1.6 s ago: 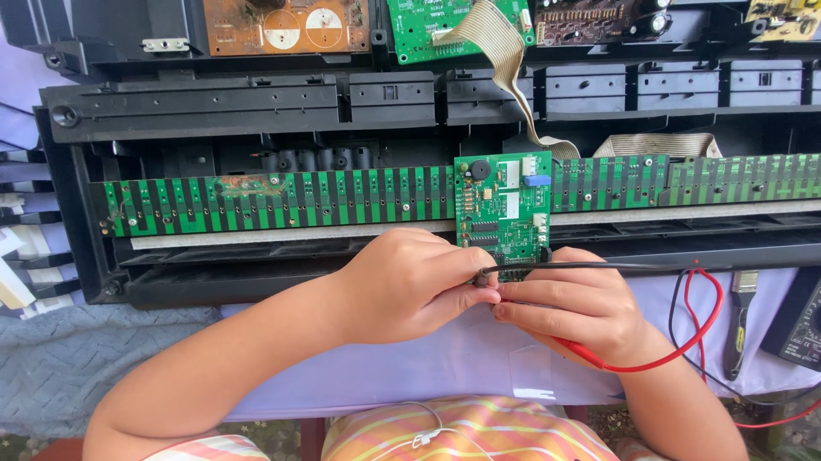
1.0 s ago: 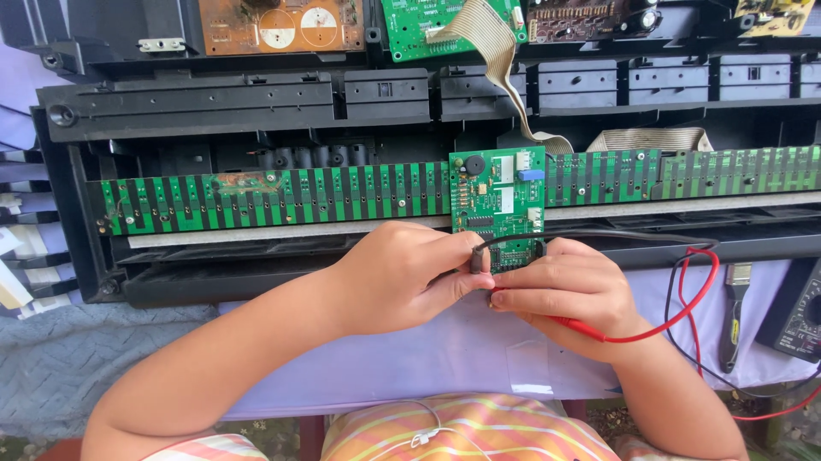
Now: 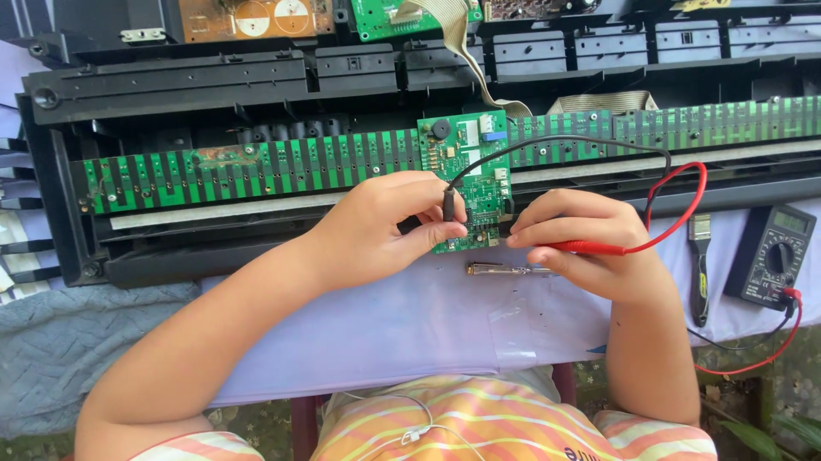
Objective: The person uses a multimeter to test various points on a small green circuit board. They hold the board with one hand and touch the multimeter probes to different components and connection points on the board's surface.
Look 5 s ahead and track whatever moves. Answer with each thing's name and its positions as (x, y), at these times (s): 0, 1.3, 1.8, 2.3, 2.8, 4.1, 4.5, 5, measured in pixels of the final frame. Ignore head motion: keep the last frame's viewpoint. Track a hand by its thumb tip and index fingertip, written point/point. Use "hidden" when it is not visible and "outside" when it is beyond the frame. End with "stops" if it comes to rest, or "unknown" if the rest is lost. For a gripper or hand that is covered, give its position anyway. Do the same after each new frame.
black multimeter probe: (449, 206) (447, 204) (431, 225) (461, 203) (452, 191) (442, 186) (441, 188) (458, 219)
red multimeter probe: (571, 246) (549, 256) (553, 253) (554, 261) (552, 260) (558, 232) (584, 213) (572, 199)
left hand: (462, 227)/(455, 228) (460, 222)/(460, 219) (463, 233)/(456, 221) (489, 216)/(478, 188) (482, 212)/(465, 195) (469, 200)/(458, 190) (470, 201)/(456, 191) (485, 229)/(488, 221)
right hand: (524, 252)/(517, 248) (506, 243)/(502, 252) (522, 253)/(515, 243) (519, 253)/(509, 244) (516, 249)/(506, 244) (515, 229)/(515, 224) (587, 210)/(548, 195) (563, 185)/(546, 198)

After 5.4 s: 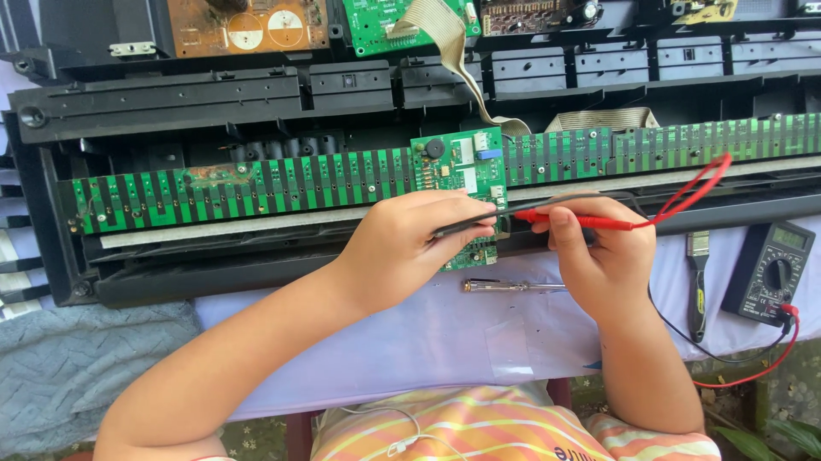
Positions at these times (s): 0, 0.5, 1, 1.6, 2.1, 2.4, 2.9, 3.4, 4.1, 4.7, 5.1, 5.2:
black multimeter probe: (457, 227) (445, 230) (448, 240) (445, 229) (413, 195) (413, 186) (441, 160) (462, 172) (445, 168) stops
red multimeter probe: (571, 220) (568, 221) (573, 225) (566, 230) (556, 220) (581, 193) (585, 124) (560, 145) (563, 144) (561, 136) (555, 143) (555, 150)
small green circuit board: (460, 188) (459, 183) (463, 189) (462, 189) (468, 204) stops
left hand: (482, 236)/(491, 215) (472, 220)/(484, 211) (472, 229)/(488, 223) (475, 227)/(492, 218) (449, 186)/(461, 178) (444, 184)/(457, 165) (461, 180)/(471, 164) (474, 173)/(474, 168) (470, 164)/(472, 163) stops
right hand: (559, 208)/(541, 216) (560, 210)/(538, 211) (565, 213)/(542, 210) (548, 216)/(531, 214) (551, 217)/(532, 196) (566, 203)/(559, 167) (577, 121)/(546, 123) (550, 143)/(527, 149) (550, 141)/(523, 148) (545, 131)/(525, 125) (540, 142)/(521, 140) (540, 146)/(524, 145)

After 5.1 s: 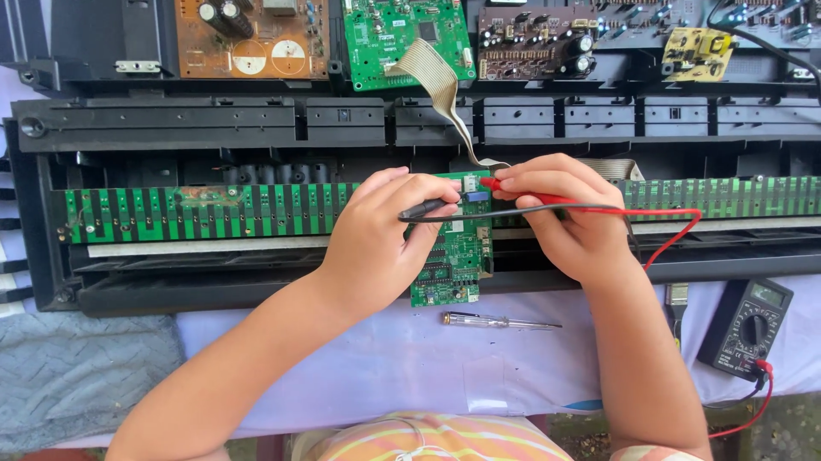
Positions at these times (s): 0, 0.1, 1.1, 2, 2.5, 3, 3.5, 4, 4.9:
red multimeter probe: (532, 195) (532, 201) (538, 196) (543, 177) (537, 180) (538, 179) (543, 188) (551, 184) (556, 186)
right hand: (518, 193)/(501, 188) (518, 196)/(504, 192) (530, 182)/(514, 188) (537, 169)/(546, 163) (532, 174)/(539, 171) (534, 175)/(539, 171) (536, 182)/(538, 175) (535, 180)/(530, 170) (539, 177)/(528, 175)

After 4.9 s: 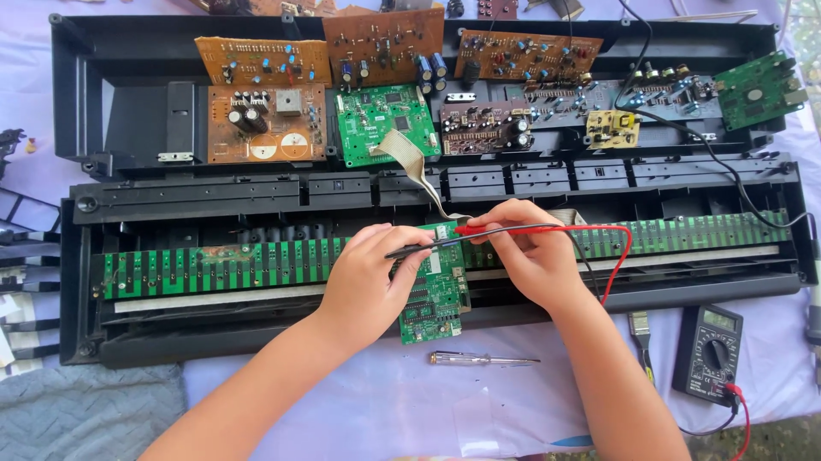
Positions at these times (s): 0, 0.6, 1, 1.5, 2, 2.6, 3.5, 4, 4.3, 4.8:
black multimeter probe: (407, 251) (406, 251) (405, 251) (403, 249) (395, 229) stops
red multimeter probe: (505, 229) (504, 231) (495, 234) (495, 233) (479, 255) (473, 262) (477, 253) stops
left hand: (422, 251)/(427, 246) (424, 250)/(426, 246) (423, 249)/(427, 246) (423, 249)/(426, 245) (403, 233)/(414, 226) (412, 241)/(417, 230) stops
right hand: (492, 223)/(483, 222) (491, 225)/(482, 224) (484, 227)/(476, 227) (486, 227)/(476, 228) (466, 255)/(460, 252) (452, 261)/(446, 262) (455, 251)/(451, 252) stops

